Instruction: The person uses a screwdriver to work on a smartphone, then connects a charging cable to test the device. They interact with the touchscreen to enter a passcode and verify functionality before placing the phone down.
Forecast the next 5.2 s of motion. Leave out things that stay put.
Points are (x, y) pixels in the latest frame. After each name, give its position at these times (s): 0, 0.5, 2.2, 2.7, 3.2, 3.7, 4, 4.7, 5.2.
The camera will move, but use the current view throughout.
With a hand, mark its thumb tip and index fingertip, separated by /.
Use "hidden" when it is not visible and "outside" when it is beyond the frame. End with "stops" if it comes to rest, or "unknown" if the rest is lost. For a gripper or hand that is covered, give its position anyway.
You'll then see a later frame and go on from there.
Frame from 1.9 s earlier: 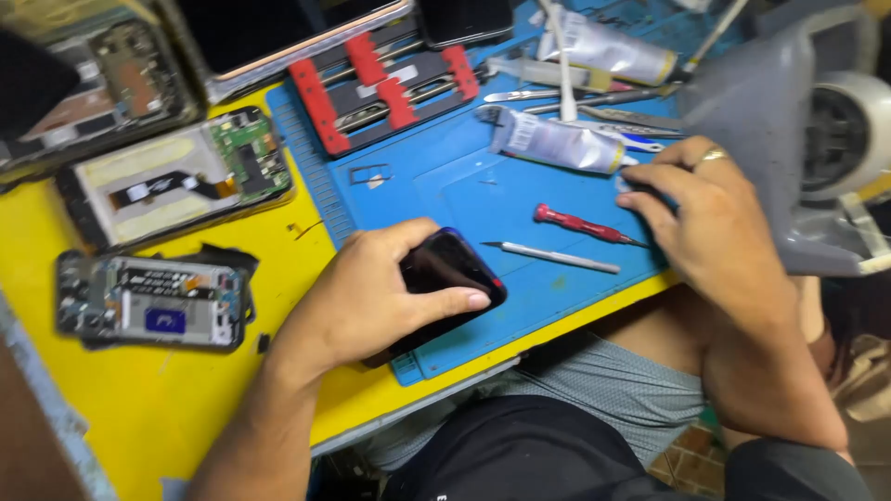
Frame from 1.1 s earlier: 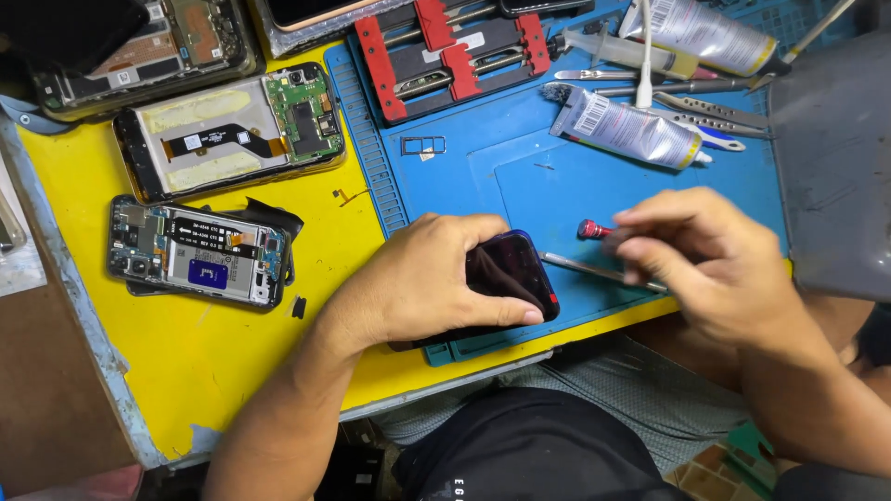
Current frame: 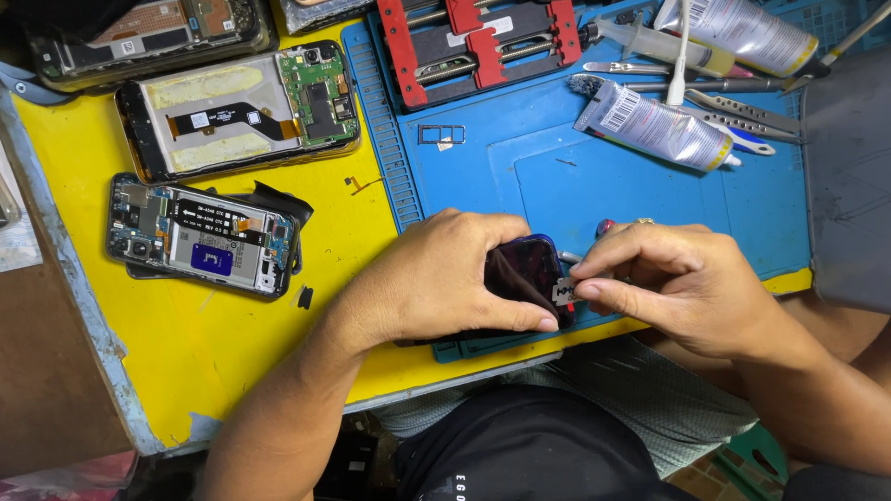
blue-edged smartphone: (508, 284) (509, 282) (588, 206) (592, 215) (591, 213) (592, 213) (590, 211) (596, 207) (516, 272)
razor blade: (565, 291) (563, 292) (657, 187) stops
right hand: (588, 294)/(581, 276) (584, 294)/(581, 279) (583, 285)/(578, 212) (585, 291)/(581, 222) (585, 290)/(583, 218) (587, 290)/(582, 211) (585, 289)/(581, 217) (587, 285)/(584, 212) (554, 316)/(521, 273)

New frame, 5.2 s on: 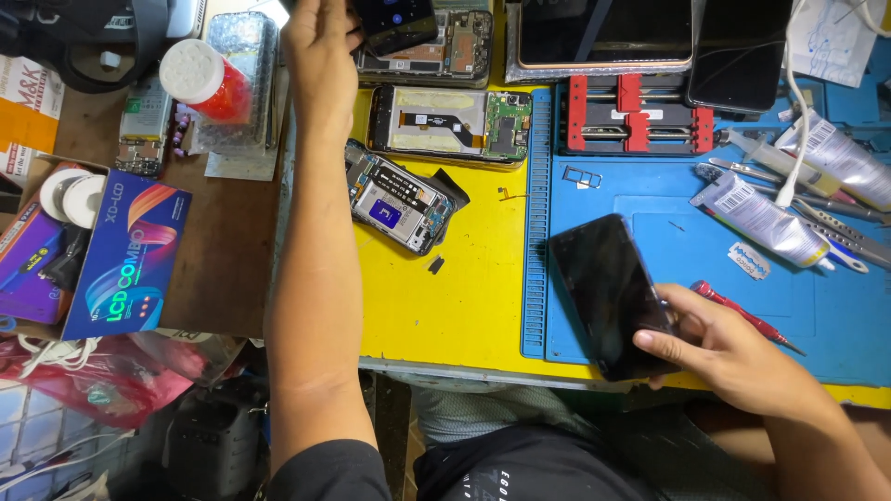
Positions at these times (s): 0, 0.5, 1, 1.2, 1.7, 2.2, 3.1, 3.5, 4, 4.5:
blue-edged smartphone: (613, 296) (613, 291) (715, 211) (670, 211) (626, 203) (622, 202) (659, 235) (696, 268) (654, 296) (665, 317)
silver craft knife: hidden hidden hidden hidden (686, 308) (706, 236) (695, 241) stops
left hand: outside (303, 11)/(326, 4) (673, 181)/(680, 177) (652, 188)/(661, 190) (631, 187)/(629, 171) (628, 183)/(635, 166) (664, 231)/(655, 212) (692, 280)/(687, 255) (656, 304)/(671, 289) (668, 370)/(661, 319)
right hand: (639, 340)/(615, 301) (642, 336)/(626, 290) (698, 276)/(712, 234) (668, 293)/(672, 225) (712, 341)/(710, 319) (729, 259)/(744, 250) (718, 252)/(711, 251) (725, 295)/(747, 259) (710, 369)/(712, 345) outside

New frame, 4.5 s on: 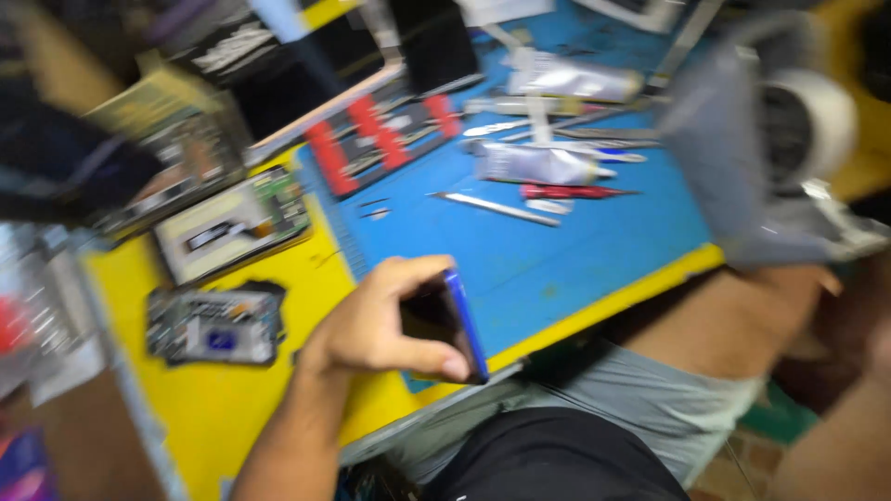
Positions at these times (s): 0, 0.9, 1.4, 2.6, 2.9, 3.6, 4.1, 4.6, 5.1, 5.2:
blue-edged smartphone: (445, 323) (454, 307) (456, 308) (510, 325) (513, 328) (511, 328) (508, 333) (460, 342) (447, 358) (447, 366)
strip of clear tape: hidden (828, 223) (846, 246) (550, 364) (547, 363) (544, 362) (544, 364) hidden hidden hidden
left hand: (463, 374)/(448, 323) (484, 344)/(446, 309) (486, 345)/(450, 307) (525, 366)/(495, 312) (529, 375)/(491, 316) (528, 358)/(491, 318) (530, 378)/(488, 323) (453, 315)/(491, 323) (445, 306)/(485, 337) (453, 311)/(492, 342)
right hand: outside (833, 239)/(843, 233) (860, 258)/(852, 257) (562, 366)/(568, 376) (551, 366)/(558, 373) (548, 368)/(554, 376) (549, 368)/(550, 375) (521, 302)/(527, 287) (480, 314)/(475, 292) (475, 314)/(477, 296)

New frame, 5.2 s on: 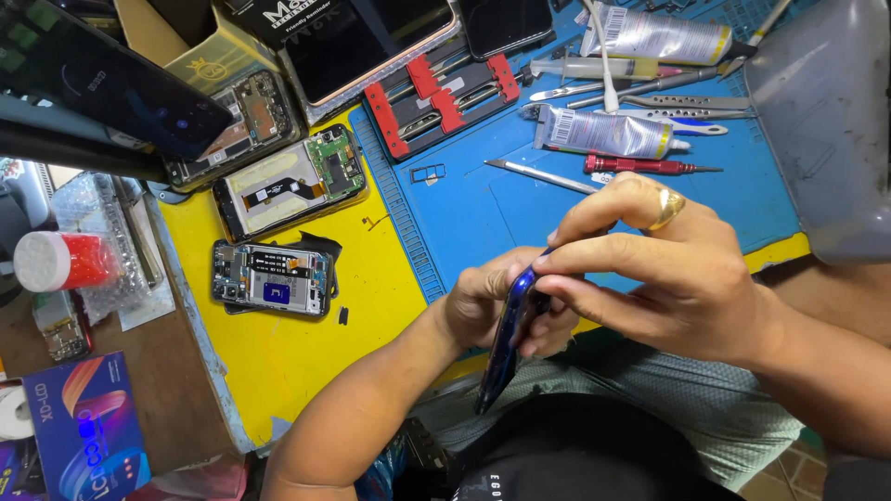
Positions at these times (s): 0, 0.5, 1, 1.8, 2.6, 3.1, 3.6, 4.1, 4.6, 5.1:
blue-edged smartphone: (507, 331) (507, 337) (516, 260) (465, 212) (393, 167) (400, 172) (390, 178) (362, 185) (403, 154) (404, 155)
white charging cable: (607, 77) (607, 77) (607, 77) (607, 77) (609, 62) (506, 241) (492, 239) (490, 242) (508, 215) (510, 211)
left hand: (516, 276)/(553, 313) (524, 275)/(552, 309) (491, 199)/(518, 199) (396, 186)/(447, 149) (294, 175)/(390, 111) (309, 166)/(391, 107) (304, 186)/(360, 119) (298, 219)/(381, 133) (295, 192)/(408, 81) (321, 185)/(420, 90)
right hand: (542, 280)/(546, 262) (538, 287)/(541, 261) (572, 227)/(559, 208) (556, 229)/(545, 181) (631, 73)/(601, 76) (501, 251)/(492, 228) (489, 243)/(489, 229) (495, 250)/(496, 236) (511, 217)/(520, 219) (509, 218)/(517, 212)

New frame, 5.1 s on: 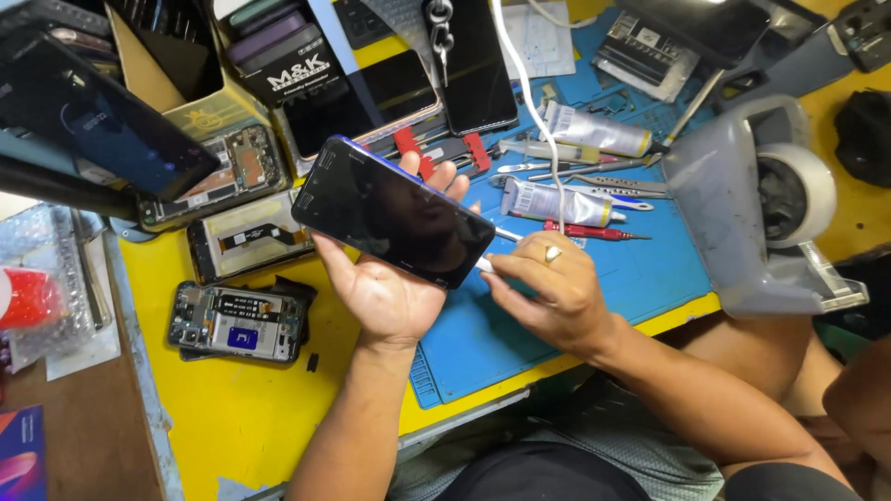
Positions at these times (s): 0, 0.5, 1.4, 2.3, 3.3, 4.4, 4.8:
blue-edged smartphone: (393, 212) (388, 222) (384, 225) (371, 221) (509, 286) (494, 306) (500, 324)
white charging cable: (486, 264) (483, 277) (486, 277) (512, 272) (501, 241) stops
left hand: (317, 233)/(409, 159) (310, 240)/(419, 169) (307, 238)/(421, 175) (291, 240)/(386, 162) (501, 298)/(501, 258) (536, 294)/(516, 298) (532, 306)/(503, 315)
right hand: (482, 271)/(489, 266) (475, 280)/(482, 279) (472, 281)/(479, 282) (484, 276)/(485, 252) (524, 303)/(527, 272) (858, 320)/(858, 280) (850, 307)/(819, 279)

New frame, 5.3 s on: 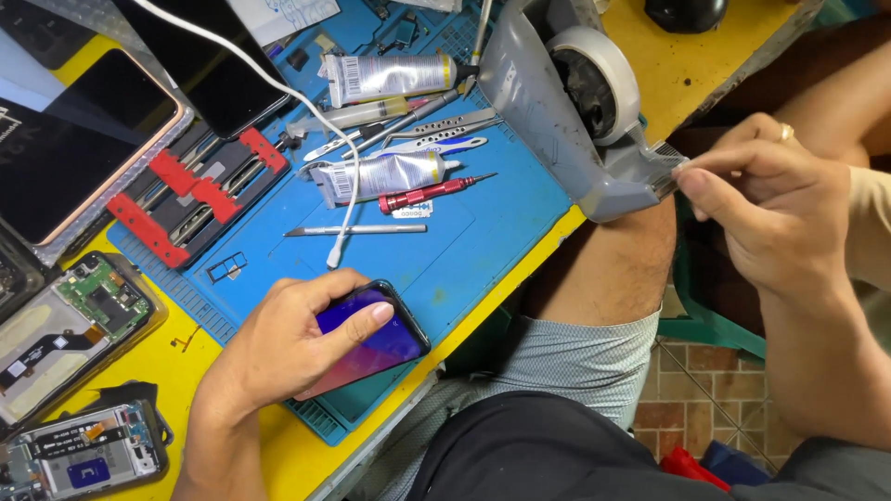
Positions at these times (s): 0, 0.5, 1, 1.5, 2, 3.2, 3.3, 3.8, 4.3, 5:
blue-edged smartphone: (362, 341) (363, 343) (364, 355) (376, 373) (383, 372) (357, 369) (346, 371) (327, 375) (343, 353) (366, 339)
strip of clear tape: (668, 161) (684, 190) (681, 199) (433, 355) (426, 358) (405, 329) (383, 319) (348, 310) hidden hidden
left hand: (386, 308)/(372, 325) (391, 312)/(371, 332) (394, 333)/(371, 343) (408, 358)/(361, 360) (412, 378)/(364, 365) (386, 359)/(391, 342) (372, 348)/(378, 348) (312, 354)/(357, 352) (377, 331)/(350, 337) (404, 355)/(360, 342)
right hand: (675, 168)/(685, 173) (697, 204)/(693, 204) (687, 207)/(687, 214) (443, 350)/(455, 360) (438, 362)/(448, 367) (400, 330)/(409, 333) (376, 320)/(377, 293) (350, 306)/(350, 289) (720, 150)/(727, 156) (674, 165)/(690, 163)

